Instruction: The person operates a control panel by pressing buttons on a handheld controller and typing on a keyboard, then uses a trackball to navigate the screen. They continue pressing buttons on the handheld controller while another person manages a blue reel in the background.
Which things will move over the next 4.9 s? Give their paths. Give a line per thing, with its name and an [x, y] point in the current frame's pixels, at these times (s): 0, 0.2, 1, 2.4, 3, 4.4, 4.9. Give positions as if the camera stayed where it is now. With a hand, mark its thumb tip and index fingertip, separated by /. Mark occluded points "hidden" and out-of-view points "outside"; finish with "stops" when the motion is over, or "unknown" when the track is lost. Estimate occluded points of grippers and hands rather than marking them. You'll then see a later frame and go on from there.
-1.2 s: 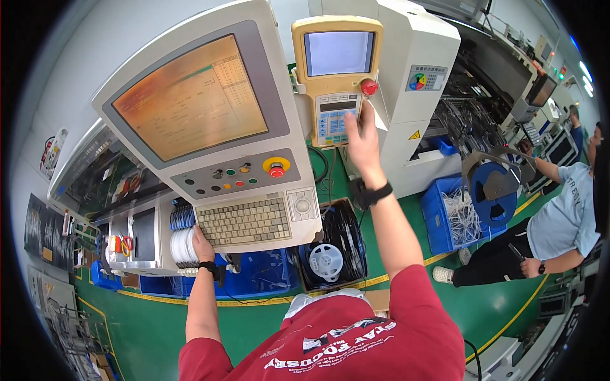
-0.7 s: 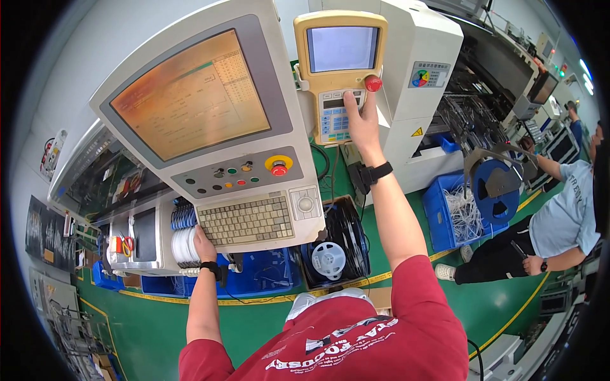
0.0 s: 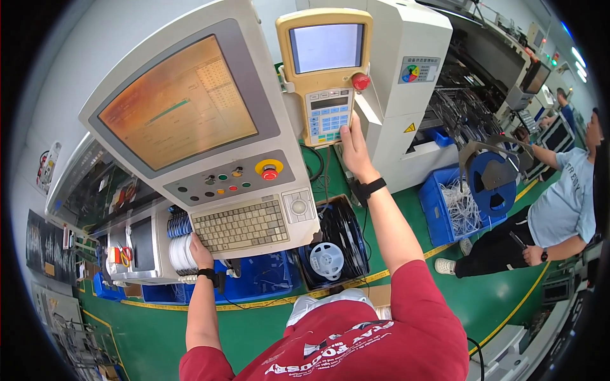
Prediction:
right hand: [345, 126]/[346, 106] [344, 126]/[343, 108] [342, 125]/[340, 111] [342, 125]/[341, 111] [344, 122]/[338, 114] [327, 125]/[337, 117] [328, 125]/[337, 118]

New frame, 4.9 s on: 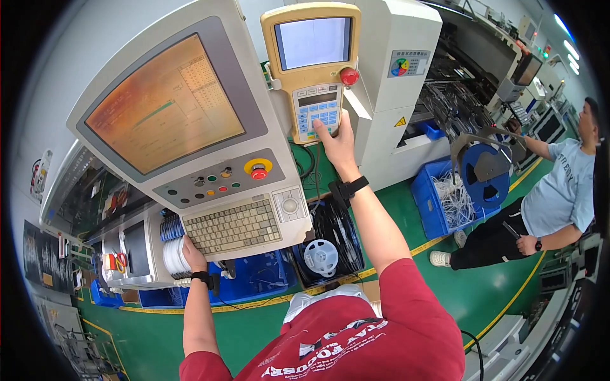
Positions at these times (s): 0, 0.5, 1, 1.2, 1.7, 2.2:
right hand: [316, 121]/[326, 113] [318, 127]/[326, 113] [329, 135]/[331, 115] stops

